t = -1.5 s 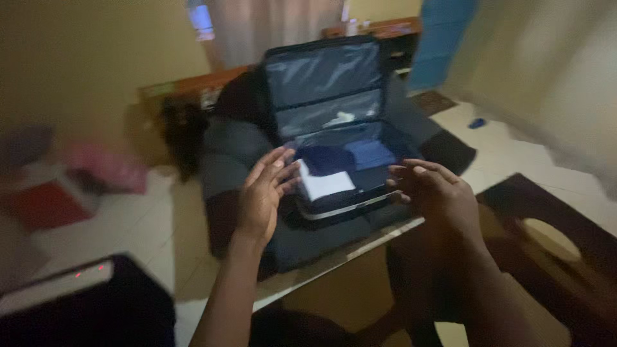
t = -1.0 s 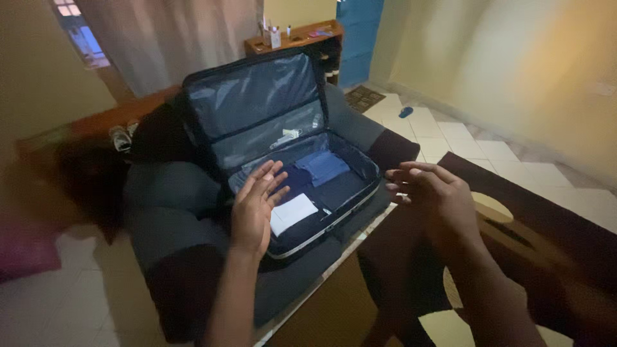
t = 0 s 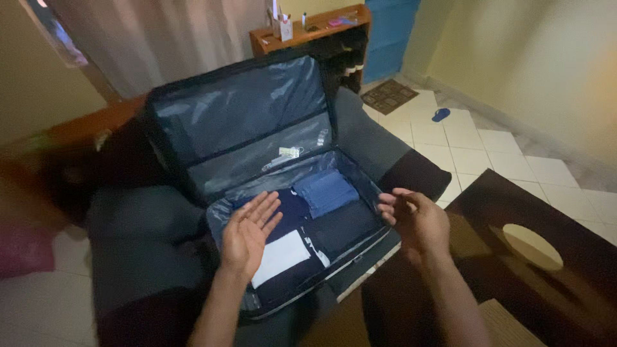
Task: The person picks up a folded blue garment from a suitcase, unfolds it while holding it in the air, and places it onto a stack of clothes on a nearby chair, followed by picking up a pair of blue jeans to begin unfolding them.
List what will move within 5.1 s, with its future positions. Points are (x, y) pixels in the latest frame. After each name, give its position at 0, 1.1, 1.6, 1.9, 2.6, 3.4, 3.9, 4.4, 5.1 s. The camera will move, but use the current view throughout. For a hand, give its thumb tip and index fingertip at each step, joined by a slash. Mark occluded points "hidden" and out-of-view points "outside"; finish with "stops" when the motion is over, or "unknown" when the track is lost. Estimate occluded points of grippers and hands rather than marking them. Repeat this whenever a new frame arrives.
navy blue sweater: (287, 212) (287, 212) (287, 212) (303, 215) (320, 211) (387, 221) (443, 235) (467, 256) (433, 229)
left hand: (247, 206)/(265, 193) (318, 208)/(311, 194) (311, 221)/(308, 198) (295, 192)/(298, 185) (312, 209)/(310, 198) (336, 178)/(318, 177) (392, 182)/(416, 195) (446, 207)/(433, 214) (460, 214)/(461, 213)
right hand: (412, 197)/(396, 192) (342, 188)/(334, 193) (333, 195)/(327, 204) (335, 196)/(328, 204) (316, 175)/(313, 177) (378, 175)/(370, 176) (447, 201)/(429, 201) (493, 239)/(468, 239) (465, 202)/(457, 210)

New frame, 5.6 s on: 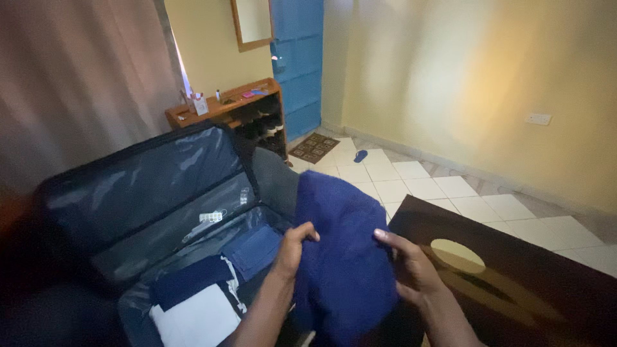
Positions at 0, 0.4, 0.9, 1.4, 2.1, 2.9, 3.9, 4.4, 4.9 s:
navy blue sweater: (345, 255) (348, 254) (368, 238) (358, 228) (358, 260) (396, 240) (367, 223) (358, 245) (356, 252)
left hand: (312, 234)/(316, 243) (314, 237)/(323, 243) (375, 283)/(347, 211) (350, 229)/(353, 193) (320, 217)/(323, 196) (375, 302)/(351, 241) (364, 218)/(362, 222) (355, 226)/(359, 226) (346, 201)/(328, 229)
right hand: (379, 234)/(363, 237) (372, 227)/(366, 223) (377, 209)/(377, 211) (405, 216)/(406, 202) (396, 233)/(382, 217) (432, 181)/(424, 180) (369, 247)/(367, 221) (386, 221)/(382, 224) (384, 225)/(376, 234)

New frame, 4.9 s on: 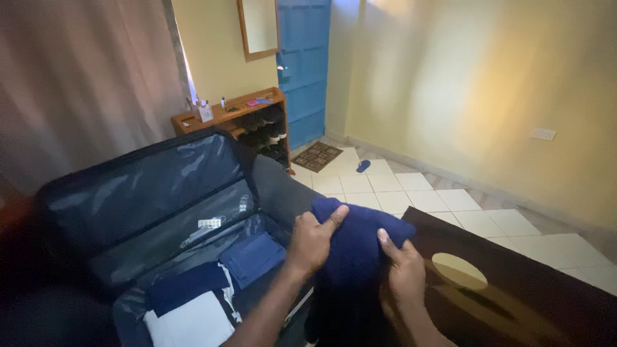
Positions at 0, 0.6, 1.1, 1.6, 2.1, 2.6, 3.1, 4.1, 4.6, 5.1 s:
navy blue sweater: (355, 258) (359, 233) (367, 252) (348, 276) (325, 277) (363, 263) (383, 281) (355, 273) (355, 270) (339, 278)
left hand: (346, 207)/(328, 234) (365, 179)/(375, 183) (337, 277)/(340, 261) (332, 222)/(336, 220) (346, 219)/(350, 211) (328, 307)/(319, 276) (306, 245)/(306, 246) (281, 229)/(269, 224) (261, 234)/(256, 225) (248, 232)/(239, 233)
right hand: (384, 232)/(376, 240) (353, 237)/(359, 232) (415, 214)/(407, 210) (432, 251)/(427, 251) (352, 230)/(344, 212) (372, 197)/(370, 193) (448, 225)/(441, 215) (443, 214)/(456, 210) (421, 216)/(416, 204) (416, 215)/(414, 214)

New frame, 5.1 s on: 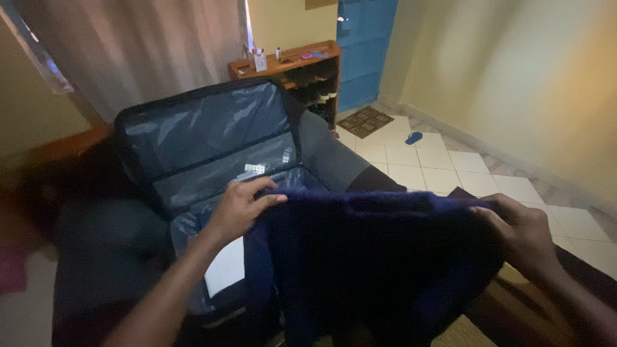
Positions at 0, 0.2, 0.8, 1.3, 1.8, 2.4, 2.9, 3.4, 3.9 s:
navy blue sweater: (371, 262) (366, 266) (369, 267) (373, 255) (370, 255) (371, 254) (374, 260) (366, 256) (367, 246)
left hand: (284, 199)/(276, 198) (279, 198)/(276, 199) (296, 201)/(284, 214) (341, 183)/(328, 197) (403, 201)/(381, 205) (365, 227)/(378, 203) (365, 226)/(386, 211) (340, 239)/(346, 222) (330, 214)/(339, 202)
right hand: (475, 212)/(472, 210) (466, 218)/(463, 222) (451, 223)/(450, 234) (429, 202)/(416, 213) (404, 198)/(395, 213) (410, 230)/(397, 204) (405, 238)/(399, 233) (397, 219)/(400, 201) (403, 223)/(403, 210)

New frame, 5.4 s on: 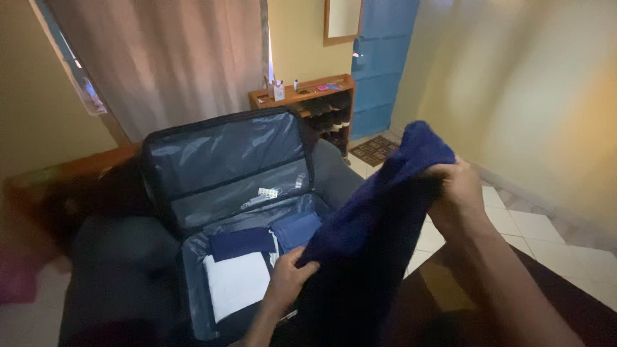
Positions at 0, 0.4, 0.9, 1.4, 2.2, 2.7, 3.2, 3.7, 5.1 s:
navy blue sweater: (371, 241) (390, 233) (377, 246) (321, 275) (367, 250) (377, 248) (352, 246) (326, 230) (334, 252)
left hand: (317, 264)/(319, 253) (309, 263)/(310, 256) (310, 244)/(315, 239) (359, 240)/(359, 238) (337, 249)/(333, 224) (327, 273)/(311, 226) (279, 204)/(286, 198) (286, 166)/(289, 165) (316, 205)/(317, 197)
right hand: (425, 172)/(420, 150) (457, 178)/(457, 162) (465, 191)/(466, 179) (362, 199)/(337, 228) (391, 203)/(378, 210) (421, 198)/(409, 197) (419, 205)/(406, 204) (380, 233)/(374, 231) (357, 231)/(355, 228)

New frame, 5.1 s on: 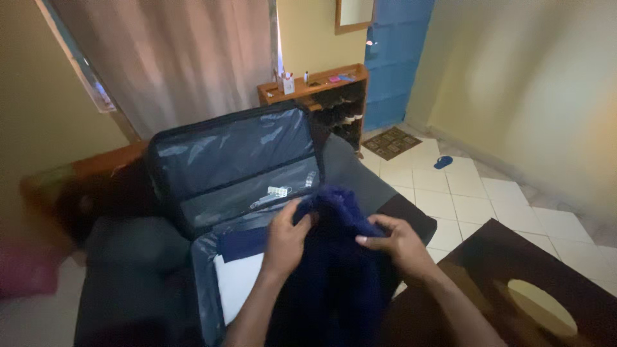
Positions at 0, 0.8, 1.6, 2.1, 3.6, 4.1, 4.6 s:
navy blue sweater: (333, 265) (363, 261) (359, 290) (363, 286) (369, 281) (368, 274) (382, 277)
left hand: (314, 214)/(316, 205) (357, 244)/(365, 248) (286, 241)/(291, 246) (330, 256)/(337, 266) (350, 248)/(356, 249) (347, 237)/(352, 235) (361, 282)/(365, 265)
right hand: (358, 243)/(355, 239) (381, 246)/(372, 229) (429, 255)/(422, 254) (442, 227)/(432, 224) (397, 249)/(385, 235) (390, 262)/(389, 249) (397, 247)/(390, 232)

